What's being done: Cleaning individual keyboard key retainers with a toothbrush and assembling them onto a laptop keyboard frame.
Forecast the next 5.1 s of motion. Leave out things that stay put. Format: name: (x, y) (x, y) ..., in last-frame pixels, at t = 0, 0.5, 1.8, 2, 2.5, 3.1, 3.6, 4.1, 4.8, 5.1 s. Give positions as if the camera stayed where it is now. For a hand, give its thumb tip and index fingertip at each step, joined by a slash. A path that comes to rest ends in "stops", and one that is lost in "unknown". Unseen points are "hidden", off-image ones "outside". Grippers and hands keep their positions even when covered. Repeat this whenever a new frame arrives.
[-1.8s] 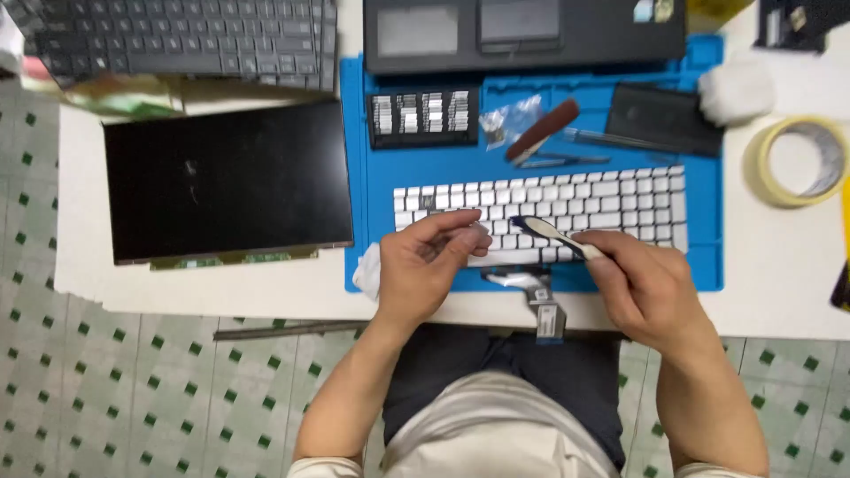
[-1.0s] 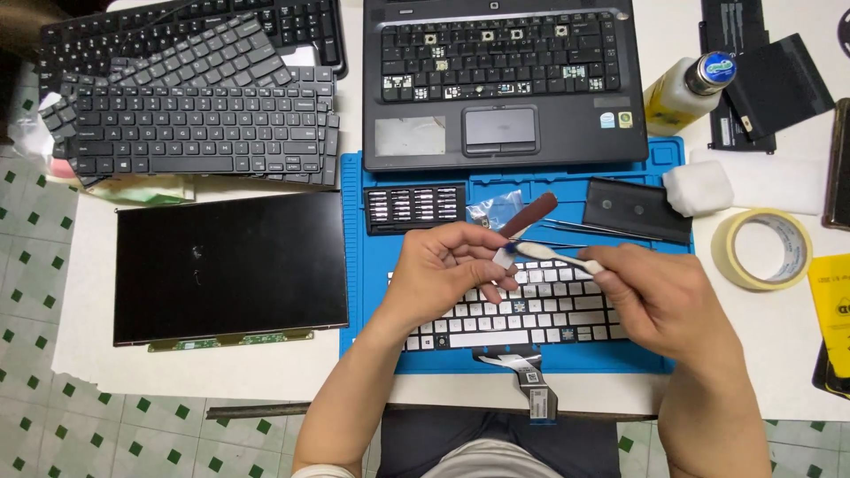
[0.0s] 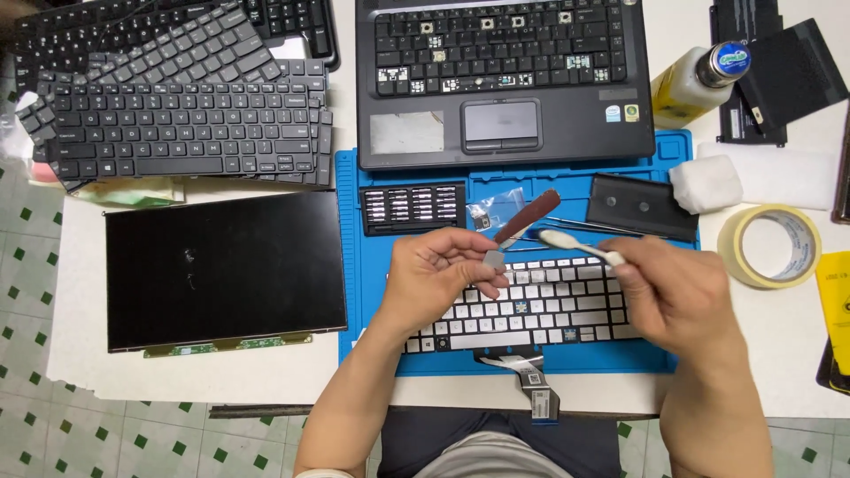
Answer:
blue and white toothbrush: (604, 255) (587, 255) (600, 245) (566, 263) (576, 251) (571, 260) (601, 235) (551, 270) (541, 252) (543, 255)
left hand: (495, 267)/(496, 248) (496, 263)/(496, 245) (495, 263)/(496, 246) (496, 262)/(496, 245) (494, 261)/(492, 246) (490, 263)/(490, 241) (499, 265)/(499, 247) (485, 250)/(483, 236) (488, 241)/(489, 226) (487, 237)/(495, 223)
right hand: (620, 265)/(606, 252) (604, 264)/(591, 251) (619, 252)/(607, 241) (590, 270)/(574, 266) (600, 262)/(587, 257) (583, 267)/(574, 262) (622, 242)/(611, 237) (566, 274)/(543, 269) (545, 263)/(542, 249) (554, 265)/(550, 245)

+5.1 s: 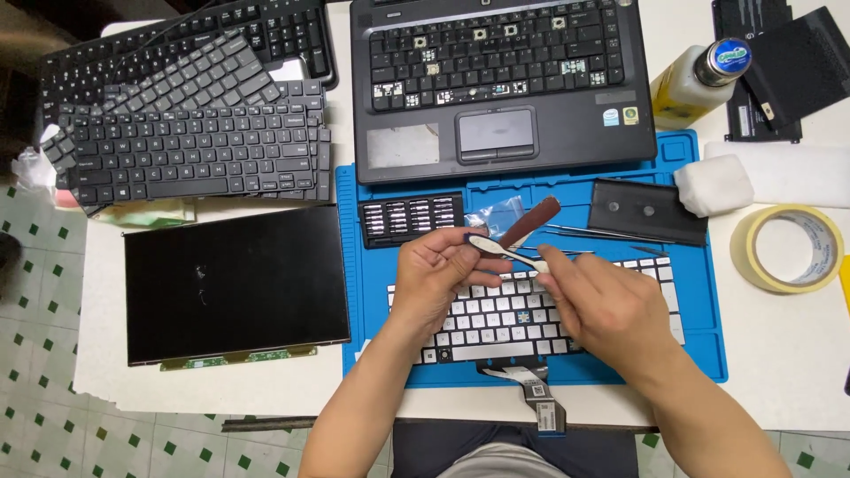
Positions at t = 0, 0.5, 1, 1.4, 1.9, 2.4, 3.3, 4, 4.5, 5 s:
blue and white toothbrush: (535, 264) (532, 258) (547, 263) (557, 267) (572, 263) (552, 266) (542, 278) stops
left hand: (479, 248)/(488, 233) (475, 244)/(483, 219) (480, 253)/(484, 229) (483, 261)/(487, 236) (477, 258)/(484, 235) (480, 257)/(486, 234) (484, 262)/(493, 241) (481, 263)/(491, 244) (480, 264)/(491, 245) (486, 268)/(497, 248)
right hand: (547, 274)/(542, 254) (545, 268)/(540, 248) (555, 271)/(551, 258) (580, 275)/(570, 266) (579, 271)/(571, 262) (561, 276)/(556, 268) (553, 287)/(543, 281) (550, 290)/(540, 280) (544, 291)/(537, 280) (550, 291)/(544, 281)

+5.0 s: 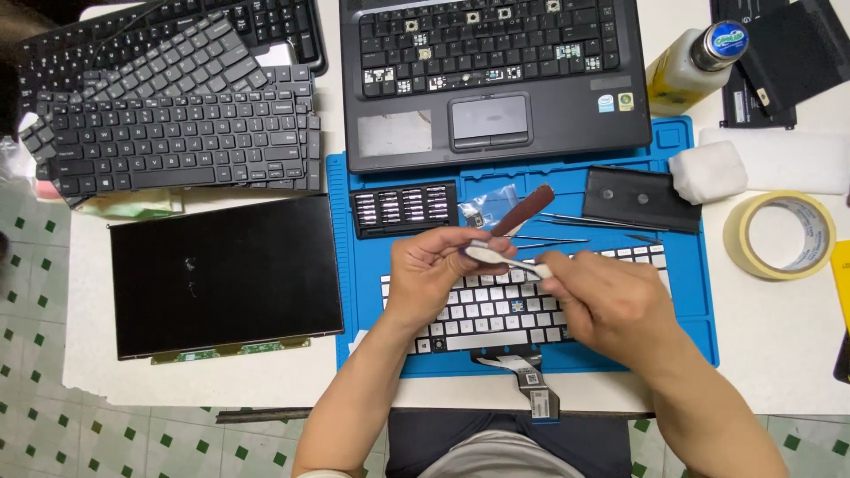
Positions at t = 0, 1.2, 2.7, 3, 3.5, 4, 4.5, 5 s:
blue and white toothbrush: (535, 270) (549, 269) (543, 262) (548, 259) (540, 266) (549, 257) (548, 261) (546, 266)
right hand: (544, 279)/(538, 268) (569, 276)/(564, 270) (557, 270)/(549, 262) (561, 269)/(552, 253) (551, 274)/(544, 261) (557, 270)/(551, 256) (561, 270)/(551, 252) (569, 270)/(558, 259)

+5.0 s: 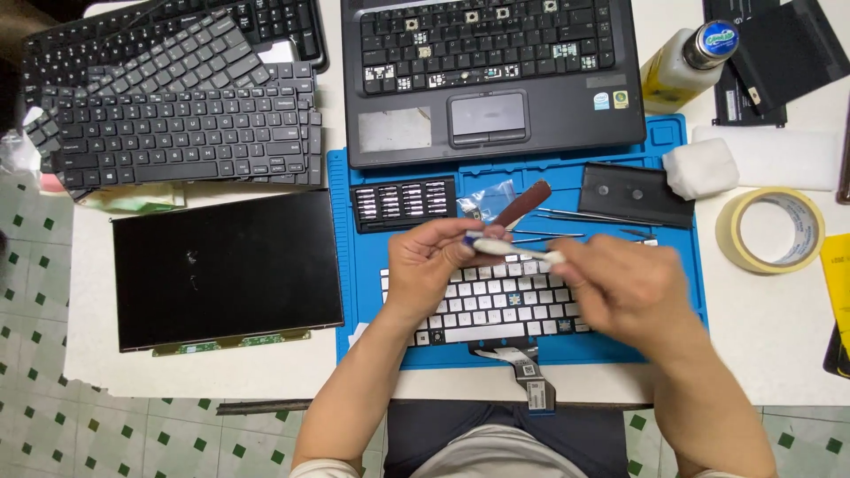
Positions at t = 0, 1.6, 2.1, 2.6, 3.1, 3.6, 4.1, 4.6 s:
blue and white toothbrush: (546, 256) hidden (732, 283) stops
silver keycap: (471, 240) (429, 349) (444, 365) (443, 373) (440, 377) (438, 365) (435, 336) (435, 336)
left hand: (475, 245)/(484, 225) (429, 355)/(427, 343) (445, 378)/(437, 361) (442, 385)/(435, 366) (441, 390)/(435, 378) (427, 368)/(430, 360) (426, 337)/(432, 332) (426, 334)/(432, 330)

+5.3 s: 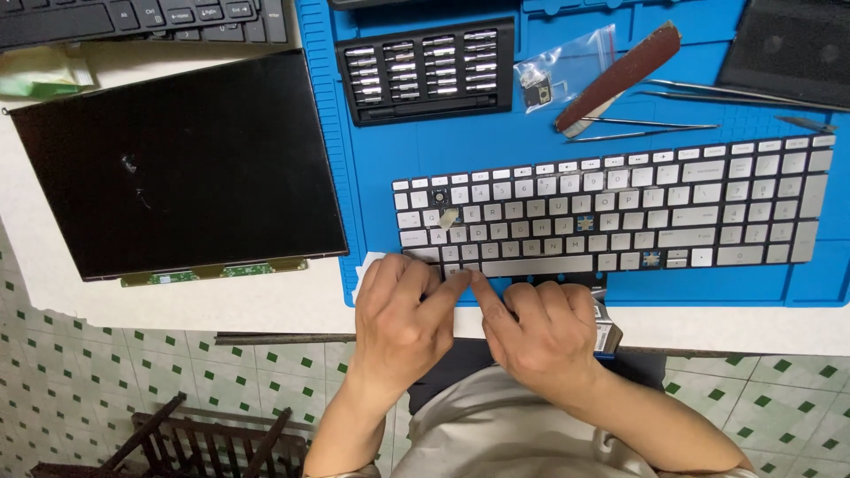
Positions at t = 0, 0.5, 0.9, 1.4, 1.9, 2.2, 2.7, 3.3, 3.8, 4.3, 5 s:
blue and white toothbrush: outside outside outside outside outside outside outside outside outside outside (535, 308)
silver Windows keycap: (452, 270) (452, 270) (452, 270) (452, 270) (452, 270) (454, 266) hidden hidden hidden (361, 286) (351, 276)
left hand: (438, 273)/(464, 270) (444, 283)/(465, 267) (443, 283)/(463, 267) (479, 305)/(474, 269) (427, 289)/(446, 269) (427, 284)/(454, 267) (433, 280)/(442, 289) (438, 274)/(447, 262) (440, 291)/(443, 299) (366, 302)/(355, 312) (349, 287)/(339, 298)
right hand: (492, 298)/(475, 274) (487, 307)/(474, 276) (498, 309)/(473, 272) (519, 362)/(500, 342) (547, 369)/(531, 342) (573, 349)/(547, 335) (573, 344)/(548, 329) (591, 344)/(563, 338) (832, 316)/(828, 296) outside (548, 352)/(555, 322)

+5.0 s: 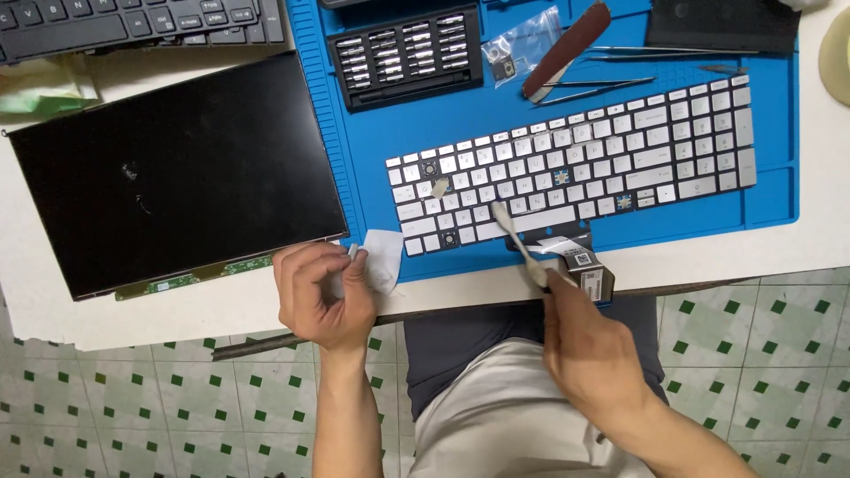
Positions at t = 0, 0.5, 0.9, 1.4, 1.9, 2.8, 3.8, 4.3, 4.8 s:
blue and white toothbrush: (530, 263) (525, 270) (546, 261) (806, 192) (818, 164) stops
silver Windows keycap: (353, 251) (354, 254) (352, 254) (352, 256) (350, 254) (349, 248) (306, 269) stops
small white wipe: (382, 259) (382, 259) (382, 259) (382, 259) (382, 259) (382, 259) (446, 231) (476, 218) (497, 212)
white wad of tissue: (805, 4) (805, 4) (805, 4) (805, 4) (805, 4) outside hidden hidden hidden
left hand: (356, 247)/(346, 260) (355, 249)/(346, 262) (355, 250)/(346, 262) (355, 253)/(346, 265) (362, 252)/(349, 267) (357, 245)/(346, 260) (309, 263)/(307, 280) stops
right hand: (549, 308)/(551, 277) (542, 316)/(541, 283) (564, 305)/(561, 275) (814, 241)/(816, 226) outside outside (540, 289)/(509, 259) (478, 213)/(476, 217) (503, 208)/(497, 215)

